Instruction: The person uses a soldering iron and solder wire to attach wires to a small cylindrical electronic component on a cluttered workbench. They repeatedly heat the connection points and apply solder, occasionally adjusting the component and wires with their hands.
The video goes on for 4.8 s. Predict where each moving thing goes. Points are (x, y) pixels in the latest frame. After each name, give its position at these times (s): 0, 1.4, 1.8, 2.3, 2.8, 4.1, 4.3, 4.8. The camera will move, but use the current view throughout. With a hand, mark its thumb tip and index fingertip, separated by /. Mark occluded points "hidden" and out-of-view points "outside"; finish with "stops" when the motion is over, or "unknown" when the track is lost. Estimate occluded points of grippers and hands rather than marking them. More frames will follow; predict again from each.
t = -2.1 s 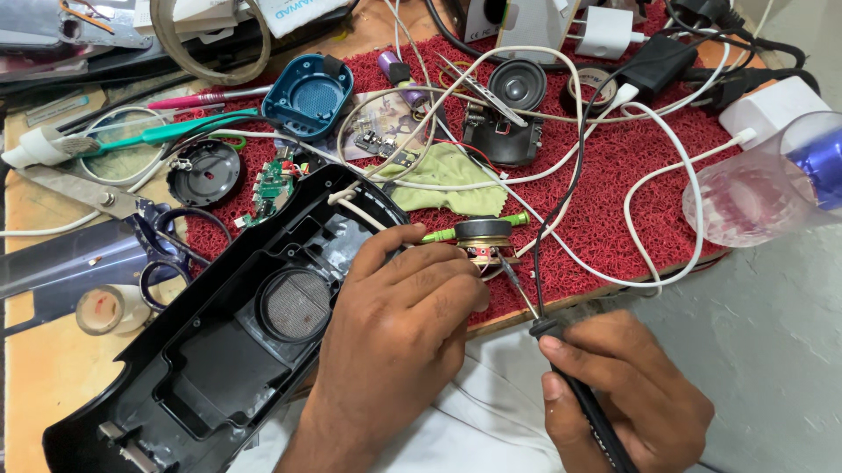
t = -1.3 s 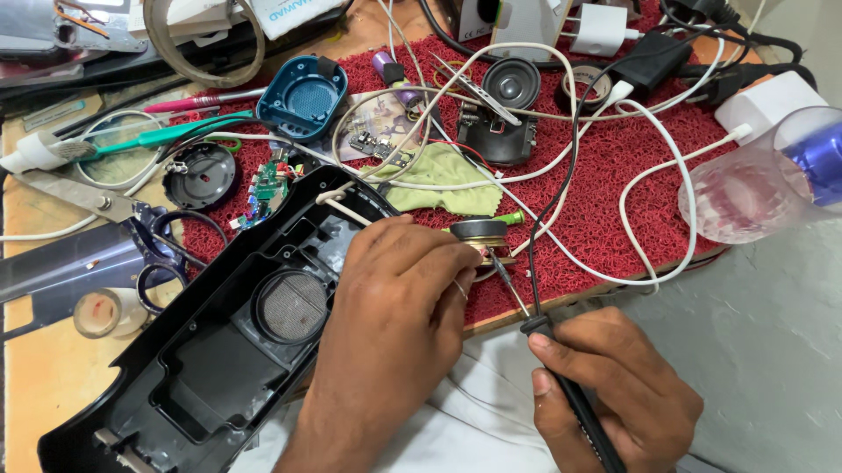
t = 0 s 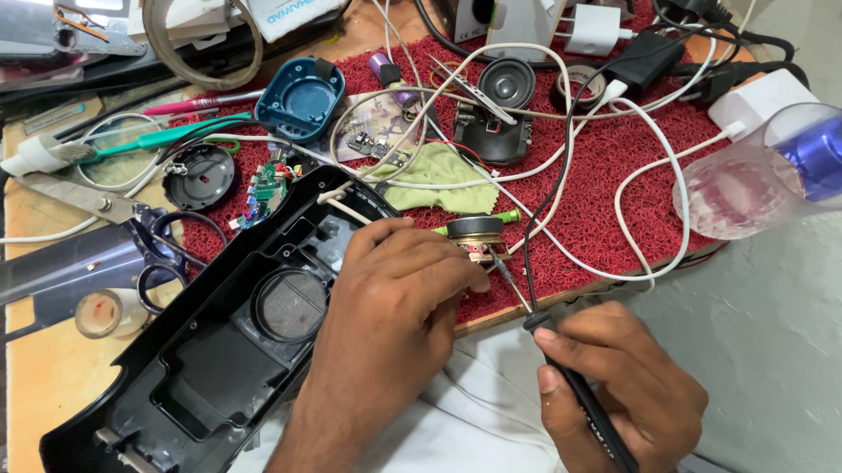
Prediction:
black soldering iron: (563, 363) (568, 359) (564, 359) (569, 361) (566, 360) (553, 255) (532, 262) (681, 260)
left hand: (455, 293)/(474, 281) (459, 295)/(478, 283) (458, 292)/(474, 284) (456, 293)/(475, 281) (454, 291)/(477, 272) (437, 310)/(457, 309) (439, 312)/(454, 303) (401, 278)/(409, 251)
right hand: (548, 362)/(553, 331) (552, 363)/(556, 331) (548, 363)/(553, 332) (551, 366)/(557, 333) (551, 365)/(554, 333) (489, 313)/(552, 271) (485, 290)/(523, 268) (587, 263)/(659, 259)

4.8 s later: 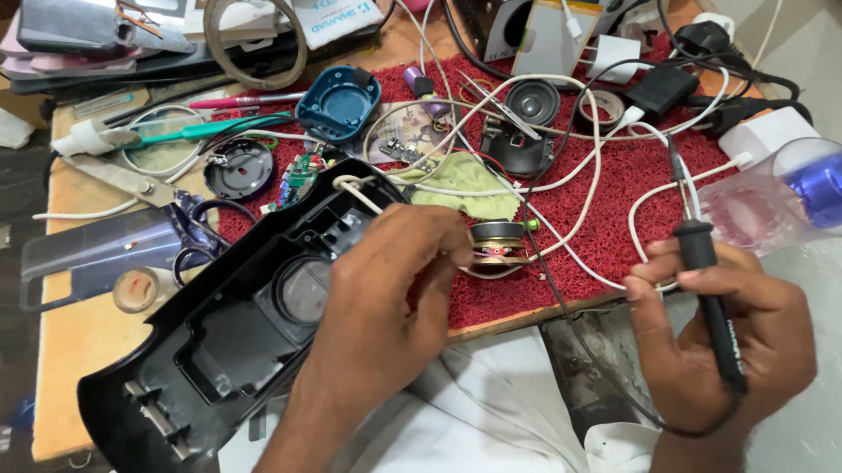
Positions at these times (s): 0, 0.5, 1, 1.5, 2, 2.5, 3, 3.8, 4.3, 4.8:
black soldering iron: (703, 269) (562, 258) (549, 246) (556, 257) (530, 267) (566, 266) (561, 248) (570, 252) (604, 255) (664, 223)
long black plastic casing: (255, 318) (255, 318) (255, 318) (255, 318) (255, 318) (255, 318) (255, 318) (240, 322) (221, 317) (250, 270)
thin speaker lead wires: (471, 258) (490, 264) (504, 259) (508, 258) (508, 266) (507, 269) (512, 263) hidden hidden hidden
left hand: (441, 272)/(454, 246) (464, 271)/(472, 247) (482, 272)/(477, 260) (488, 273)/(484, 258) (490, 285)/(483, 275) (487, 280)/(483, 269) (488, 277)/(479, 266) (456, 256)/(447, 243) (479, 261)/(471, 249) (487, 248)/(484, 223)
right hand: (613, 270)/(683, 268) (505, 270)/(550, 260) (511, 269)/(543, 252) (501, 265)/(546, 274) (506, 286)/(529, 288) (499, 283)/(567, 285) (521, 275)/(563, 270) (544, 276)/(570, 261) (547, 280)/(606, 268) (656, 262)/(663, 218)

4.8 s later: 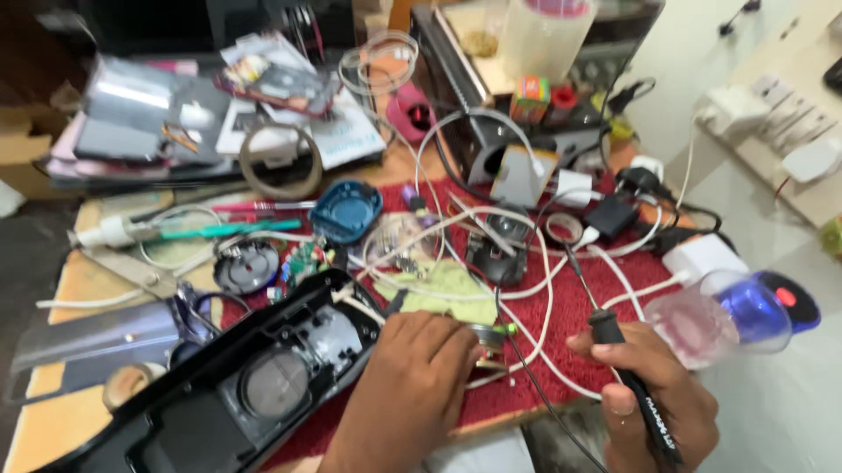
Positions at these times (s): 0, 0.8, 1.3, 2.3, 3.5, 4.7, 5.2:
black soldering iron: (616, 349) (763, 365) (748, 374) (734, 447) (643, 423) (699, 351) (518, 41)
red spool of solder wire: (563, 101) (563, 101) (561, 170) (555, 430) (525, 440) outside (384, 457)
left hand: (476, 360)/(474, 338) (478, 142)/(491, 135) (579, 95)/(584, 95) outside/(532, 422) outside/(498, 430) outside/(469, 468) (412, 453)/(407, 438)
right hand: (612, 382)/(616, 345) (745, 391)/(754, 356) (709, 390)/(731, 381) outside/(638, 468) outside/(592, 443) (616, 393)/(648, 390) (512, 21)/(513, 17)

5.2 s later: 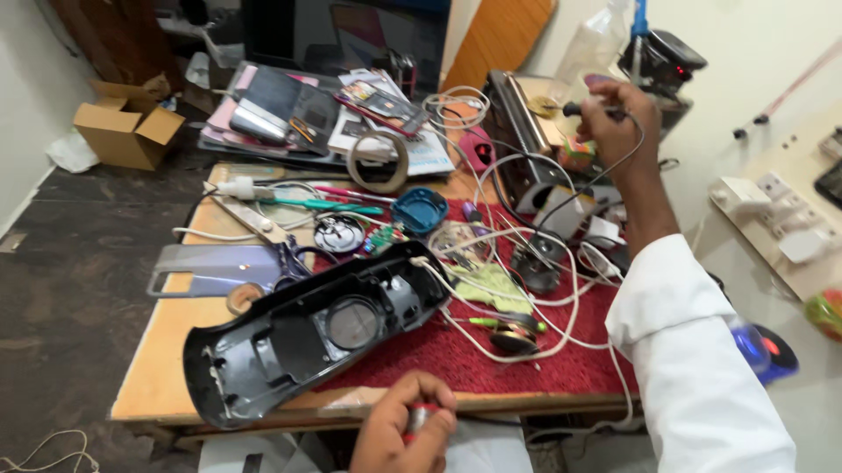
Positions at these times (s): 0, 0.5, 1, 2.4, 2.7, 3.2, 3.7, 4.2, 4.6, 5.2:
black soldering iron: (587, 112) (565, 110) (747, 160) (637, 416) stops
red spool of solder wire: (422, 420) (431, 414) (439, 378) (475, 444) (471, 440) (471, 440) (469, 440) stops
left hand: (451, 417)/(448, 404) (459, 421)/(453, 390) (460, 394)/(448, 345) (504, 459)/(492, 406) (496, 456)/(486, 401) stops
right hand: (585, 96)/(585, 93) (558, 104)/(566, 105) (734, 245)/(746, 235) (636, 417)/(637, 411) (632, 416)/(635, 409) stops

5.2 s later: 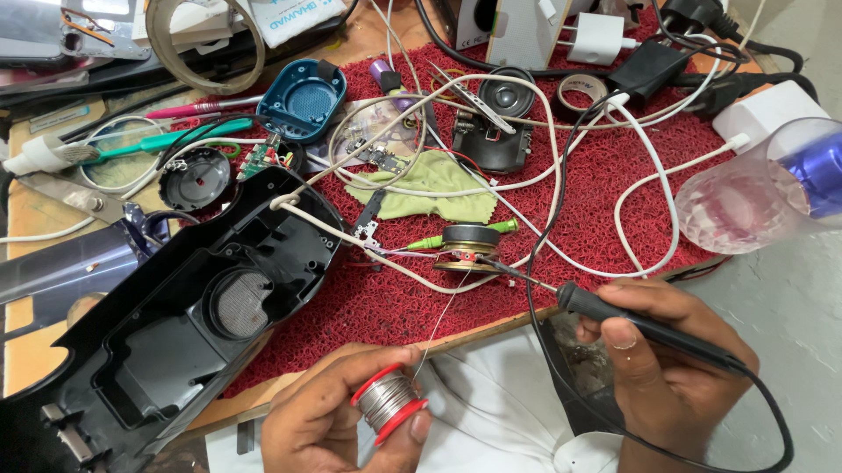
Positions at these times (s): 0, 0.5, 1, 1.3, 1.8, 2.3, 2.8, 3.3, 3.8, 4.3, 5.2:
black soldering iron: (613, 314) (612, 314) (612, 320) (611, 321) (635, 319) (642, 294) (628, 287) (617, 282) (643, 307) (601, 321) (596, 317)
red spool of solder wire: (388, 401) (386, 399) (383, 399) (384, 400) (353, 406) outside (33, 273) (38, 292) stops
thin speaker lead wires: (408, 252) (408, 252) (408, 252) (408, 252) (408, 252) hidden hidden hidden hidden (456, 252) (453, 256)
left hand: (429, 417)/(405, 355) (426, 416)/(402, 351) (423, 416)/(397, 352) (425, 417)/(398, 354) (378, 417)/(357, 358) outside (57, 280)/(27, 257) outside (436, 261)/(425, 239) (451, 263)/(445, 249) (450, 269)/(448, 257)
right hand: (607, 318)/(612, 299) (605, 317)/(611, 298) (608, 324)/(615, 301) (603, 324)/(610, 303) (633, 319)/(638, 303) (629, 296)/(632, 281) unknown

